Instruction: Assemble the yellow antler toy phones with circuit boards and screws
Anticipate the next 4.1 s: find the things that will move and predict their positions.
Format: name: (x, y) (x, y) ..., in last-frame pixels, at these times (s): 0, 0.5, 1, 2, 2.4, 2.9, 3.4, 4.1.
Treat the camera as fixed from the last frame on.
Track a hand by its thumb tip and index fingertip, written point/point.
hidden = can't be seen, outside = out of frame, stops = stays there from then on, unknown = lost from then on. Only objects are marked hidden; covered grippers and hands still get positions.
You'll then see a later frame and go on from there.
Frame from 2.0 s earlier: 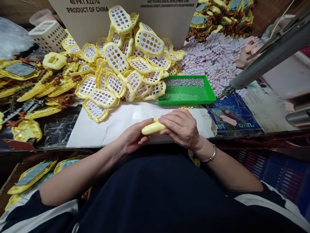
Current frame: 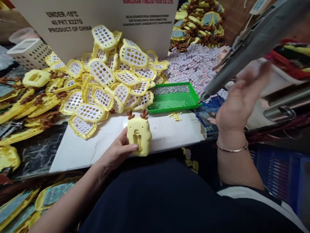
yellow antler toy phone: (139, 135) (163, 132) (166, 129) (164, 130) (164, 131) (166, 131) stops
gray electric screwdriver: (252, 49) (242, 35) (224, 54) (228, 59) (218, 64) (235, 50) (227, 56) (215, 59)
left hand: (141, 145)/(140, 125) (170, 120)/(168, 122) (173, 118)/(166, 118) (171, 118)/(165, 117) (171, 119)/(165, 119) (171, 120)/(166, 118) (173, 118)/(167, 118) (173, 121)/(169, 120)
right hand: (235, 87)/(265, 54) (205, 67)/(206, 52) (197, 68)/(193, 65) (184, 85)/(180, 78) (164, 105)/(173, 103) (203, 67)/(206, 64) (197, 73)/(201, 71) (176, 87)/(178, 76)

